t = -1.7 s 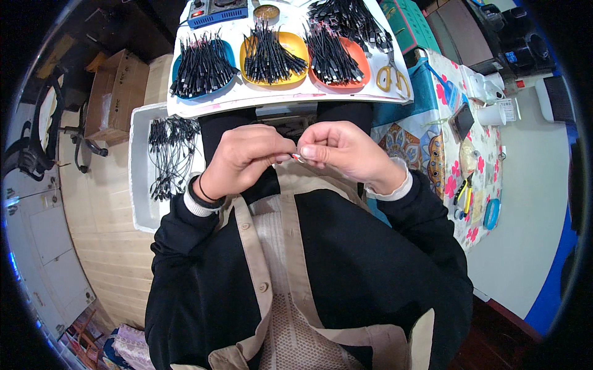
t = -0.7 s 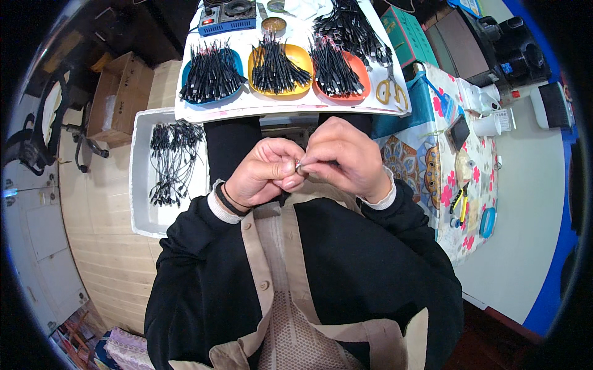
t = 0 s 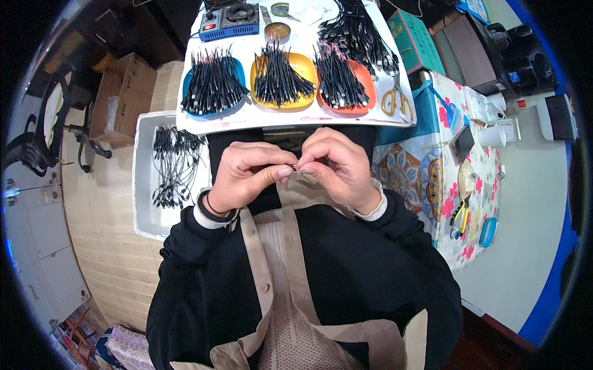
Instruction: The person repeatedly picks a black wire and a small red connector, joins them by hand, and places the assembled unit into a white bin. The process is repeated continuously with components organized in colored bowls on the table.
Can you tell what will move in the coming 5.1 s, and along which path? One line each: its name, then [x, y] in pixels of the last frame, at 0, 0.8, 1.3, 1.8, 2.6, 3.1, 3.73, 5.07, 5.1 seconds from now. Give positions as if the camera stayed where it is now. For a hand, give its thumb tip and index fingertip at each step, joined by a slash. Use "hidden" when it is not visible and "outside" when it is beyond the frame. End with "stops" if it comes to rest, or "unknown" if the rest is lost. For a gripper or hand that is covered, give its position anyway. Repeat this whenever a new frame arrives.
black multi-head cable bundle: [294, 169] [275, 34] [274, 33] [244, 13] [236, 13] [210, 11] [111, 165] hidden hidden
left hand: [289, 170]/[296, 163] [270, 34]/[271, 34] [271, 32]/[273, 30] [241, 16]/[239, 13] [227, 15]/[225, 15] [212, 12]/[210, 10] [114, 170]/[113, 167] [211, 82]/[218, 87] [221, 88]/[228, 94]
right hand: [302, 170]/[304, 163] [284, 159]/[283, 160] [283, 166]/[284, 165] [281, 173]/[286, 171] [286, 174]/[289, 173] [290, 166]/[291, 166] [296, 164]/[300, 162] [286, 146]/[286, 147] [287, 136]/[286, 138]

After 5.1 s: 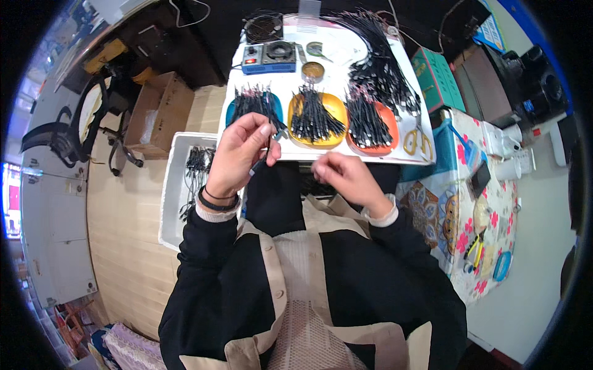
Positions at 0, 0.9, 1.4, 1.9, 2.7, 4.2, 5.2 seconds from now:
black multi-head cable bundle: [265, 153] [246, 98] [246, 94] [282, 138] [312, 150] [313, 153] [328, 151]
left hand: [264, 123]/[270, 129] [250, 106]/[243, 109] [250, 100]/[245, 101] [280, 114]/[284, 113] [308, 151]/[315, 148] [308, 133]/[313, 126] [322, 152]/[328, 151]
right hand: [318, 171]/[317, 172] [274, 106]/[283, 109] [272, 97]/[285, 100] [276, 138]/[291, 137] [322, 135]/[319, 134] [316, 145]/[316, 148] [340, 143]/[332, 143]

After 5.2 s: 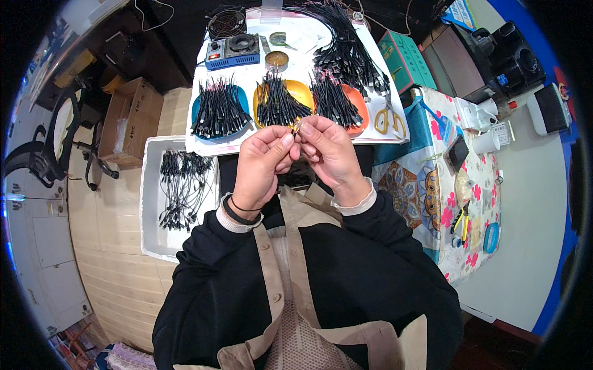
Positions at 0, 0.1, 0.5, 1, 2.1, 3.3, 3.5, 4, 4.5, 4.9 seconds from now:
black multi-head cable bundle: [295, 135] [295, 134] [303, 142] [297, 134] [304, 142] [297, 133] [294, 137] [295, 134] [292, 127] [289, 122]
left hand: [288, 136]/[295, 135] [288, 136]/[295, 134] [297, 144]/[307, 141] [296, 135]/[302, 134] [302, 141]/[310, 136] [295, 134]/[299, 136] [292, 139]/[298, 139] [294, 135]/[301, 141] [291, 129]/[297, 134] [290, 90]/[303, 89]
right hand: [307, 125]/[298, 126] [306, 126]/[298, 126] [309, 129]/[302, 129] [346, 96]/[351, 99] [312, 134]/[314, 129] [359, 55]/[362, 57] [367, 61]/[374, 62] [372, 54]/[375, 56] [376, 49]/[381, 49] [311, 134]/[313, 119]

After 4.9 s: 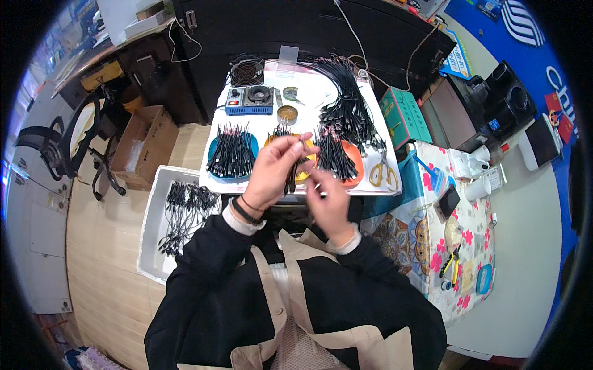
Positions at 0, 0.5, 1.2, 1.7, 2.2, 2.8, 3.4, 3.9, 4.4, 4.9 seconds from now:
black multi-head cable bundle: [293, 171] [310, 238] [306, 220] [313, 212] [313, 219] [318, 226] [315, 219] [308, 228] stops
left hand: [296, 144]/[307, 144] [307, 236]/[311, 240] [306, 206]/[313, 200] [311, 211]/[319, 211] [309, 218]/[316, 224] [314, 227]/[321, 226] [312, 222]/[316, 223] [304, 228]/[308, 233] [306, 233]/[307, 229] [305, 234]/[305, 228]
right hand: [311, 183]/[314, 171] [319, 196]/[308, 189] [313, 215]/[313, 212] [321, 207]/[323, 205] [325, 211]/[321, 206] [322, 214]/[316, 208] [322, 209]/[325, 213] [330, 220]/[330, 213] [316, 228]/[321, 224] [319, 235]/[323, 223]

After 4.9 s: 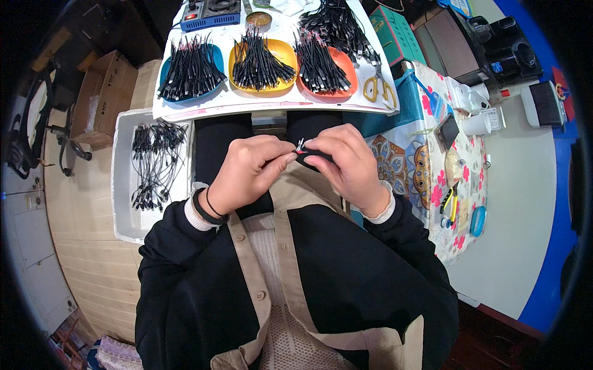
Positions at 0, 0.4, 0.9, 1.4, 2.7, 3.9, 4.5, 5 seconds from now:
black multi-head cable bundle: [298, 151] [298, 156] [299, 162] [293, 180] [298, 187] [281, 100] [257, 19] [258, 24]
left hand: [290, 159]/[290, 151] [288, 170]/[295, 155] [291, 169]/[293, 162] [285, 179]/[291, 176] [293, 187]/[295, 183] [274, 98]/[283, 94] [255, 20]/[252, 19] [255, 23]/[255, 21]
right hand: [310, 160]/[315, 144] [306, 156]/[307, 159] [304, 174]/[309, 158] [311, 174]/[314, 168] [305, 190]/[307, 187] [286, 105]/[291, 89] [285, 109]/[281, 107] [285, 108]/[283, 105]

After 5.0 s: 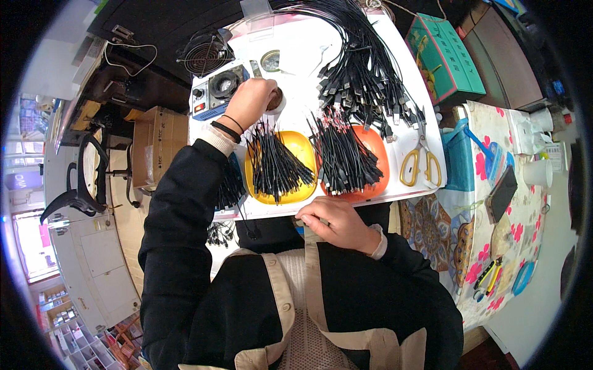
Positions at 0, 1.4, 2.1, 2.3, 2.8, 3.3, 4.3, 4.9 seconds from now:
black multi-head cable bundle: [274, 92] [226, 80] [119, 287] [131, 292] hidden hidden hidden hidden
black smartphone: [502, 195] [502, 195] [502, 195] [502, 195] [502, 195] [502, 195] [507, 180] [507, 174]
left hand: [270, 94]/[270, 90] [215, 83]/[216, 83] [109, 283]/[106, 275] [124, 285]/[121, 279] [192, 179]/[181, 178] outside unknown
right hand: [305, 221]/[303, 216] [312, 218]/[311, 214] [287, 251]/[287, 249] [275, 257]/[277, 254] [274, 275]/[274, 268] unknown

